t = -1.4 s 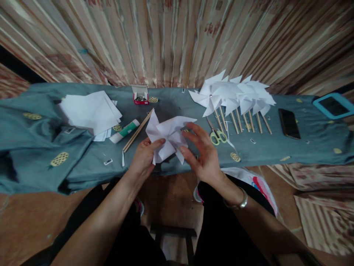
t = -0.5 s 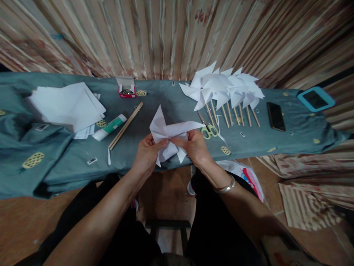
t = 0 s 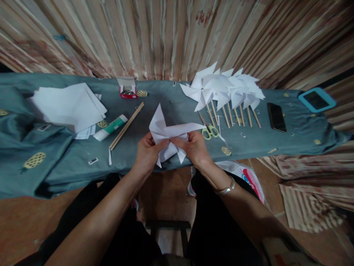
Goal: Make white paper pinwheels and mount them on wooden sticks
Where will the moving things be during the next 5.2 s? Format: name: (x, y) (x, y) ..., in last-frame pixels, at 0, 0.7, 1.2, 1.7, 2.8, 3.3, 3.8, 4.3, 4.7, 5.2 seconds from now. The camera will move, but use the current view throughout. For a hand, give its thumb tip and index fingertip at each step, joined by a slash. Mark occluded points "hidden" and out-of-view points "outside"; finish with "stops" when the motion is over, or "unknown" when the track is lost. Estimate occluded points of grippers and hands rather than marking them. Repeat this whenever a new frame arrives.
white paper pinwheel: (169, 138) (159, 129) (134, 116) (51, 98) (60, 96) (72, 99) (101, 103) (115, 105) (119, 105) (120, 104)
left hand: (172, 141)/(167, 134) (160, 130)/(155, 126) (135, 116)/(131, 116) (54, 98)/(46, 103) (62, 95)/(61, 101) (75, 100)/(69, 101) (105, 105)/(99, 107) (119, 106)/(110, 108) (121, 107)/(113, 108) (123, 106)/(113, 106)
right hand: (169, 139)/(171, 135) (163, 129)/(166, 123) (164, 116)/(163, 117) (127, 90)/(126, 92) (126, 89)/(127, 93) (132, 86)/(131, 89) (160, 120)/(160, 123) (172, 121)/(168, 123) (165, 128)/(159, 127) (164, 129)/(163, 133)

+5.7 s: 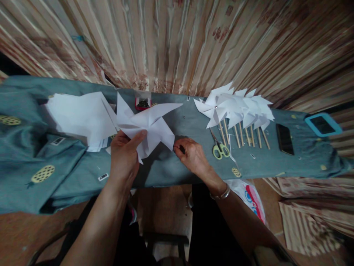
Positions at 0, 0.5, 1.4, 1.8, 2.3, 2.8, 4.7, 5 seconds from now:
white paper pinwheel: (147, 129) (149, 129) (156, 133) (165, 138) (167, 139) (173, 143) stops
small metal thumbtack: hidden hidden (191, 141) (187, 144) (180, 147) (175, 145) stops
left hand: (150, 129)/(141, 128) (150, 130)/(140, 129) (158, 136)/(150, 132) (167, 140)/(158, 133) (168, 140)/(162, 134) (177, 144)/(170, 138) stops
right hand: (176, 147)/(173, 150) (179, 149)/(175, 150) (195, 141)/(193, 143) (181, 152)/(177, 156) (182, 148)/(181, 149) (177, 150)/(177, 150) (176, 148)/(175, 147) (177, 147)/(179, 146)

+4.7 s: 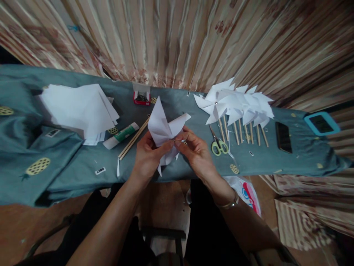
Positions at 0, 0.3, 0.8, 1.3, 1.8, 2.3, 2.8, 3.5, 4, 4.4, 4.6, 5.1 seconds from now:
left hand: (177, 143)/(167, 133) (175, 141)/(168, 133) (174, 139)/(166, 132) (176, 141)/(167, 134) (175, 141)/(167, 133) (174, 142)/(168, 137) (174, 143)/(169, 139) (175, 144)/(169, 140) stops
right hand: (175, 143)/(174, 142) (175, 142)/(178, 141) (173, 141)/(183, 127) (176, 141)/(184, 125) (176, 142)/(184, 125) (175, 143)/(177, 140) (175, 144)/(176, 142) (175, 146)/(177, 141) (176, 146)/(179, 140) (175, 147)/(177, 140) (175, 147)/(176, 141) (176, 146)/(178, 144)

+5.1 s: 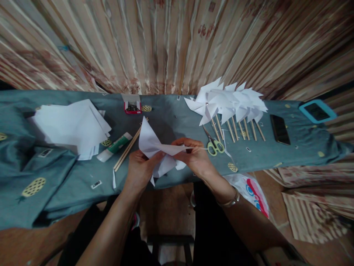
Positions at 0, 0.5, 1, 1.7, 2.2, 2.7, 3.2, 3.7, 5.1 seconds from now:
white paper pinwheel: (165, 151) (166, 151) (167, 151) (168, 151) (168, 153) (170, 151) (180, 160) (180, 167) (179, 169)
wooden stick: (129, 149) (129, 149) (129, 149) (129, 149) (129, 149) (129, 149) (129, 149) (129, 149) (135, 139)
left hand: (167, 153)/(161, 149) (168, 153)/(163, 150) (169, 153)/(164, 149) (173, 153)/(166, 148) (172, 156)/(167, 149) (168, 155)/(163, 143) (138, 141)/(136, 138) (124, 140)/(126, 137) (134, 144)/(138, 143)
right hand: (168, 152)/(170, 150) (168, 152)/(171, 149) (167, 152)/(170, 144) (168, 155)/(171, 148) (170, 155)/(170, 146) (179, 154)/(178, 143) (191, 163)/(185, 152) (187, 170)/(183, 159) (189, 175)/(183, 164)

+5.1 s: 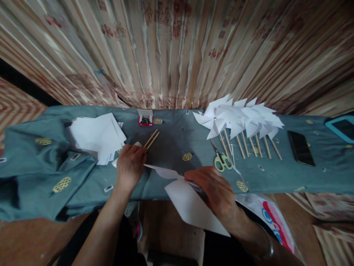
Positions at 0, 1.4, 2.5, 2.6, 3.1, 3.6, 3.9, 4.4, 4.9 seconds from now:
white paper pinwheel: (183, 183) (202, 170) (202, 171) (201, 171) (199, 171) (194, 175) (192, 176) (189, 177) (185, 176)
wooden stick: (145, 151) (199, 160) (199, 161) (199, 161) (201, 162) (195, 165) (193, 167) (193, 168) (183, 185)
left hand: (145, 154)/(148, 153) (179, 177)/(175, 185) (177, 179)/(175, 187) (176, 179)/(175, 185) (174, 177)/(176, 180) (167, 179)/(169, 186) (165, 182)/(170, 184) (161, 186)/(166, 189) (165, 183)/(171, 187)
right hand: (191, 190)/(186, 178) (216, 176)/(218, 159) (215, 177)/(218, 161) (214, 175)/(218, 161) (210, 174)/(216, 159) (208, 176)/(209, 163) (206, 179)/(203, 162) (203, 177)/(199, 166) (198, 175)/(194, 168)

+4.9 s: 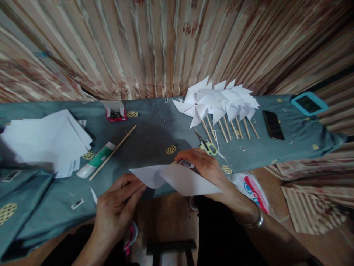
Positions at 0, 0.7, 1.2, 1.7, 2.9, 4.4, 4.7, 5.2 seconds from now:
white paper pinwheel: (166, 174) (166, 166) (165, 172) stops
wooden stick: (165, 184) (148, 221) (152, 231) (163, 228) (169, 219) stops
left hand: (144, 187)/(152, 189) (162, 200)/(161, 190) (165, 212)/(163, 198) (171, 212)/(172, 204) (175, 204)/(175, 201) stops
right hand: (180, 171)/(175, 163) (173, 161)/(169, 162) unknown

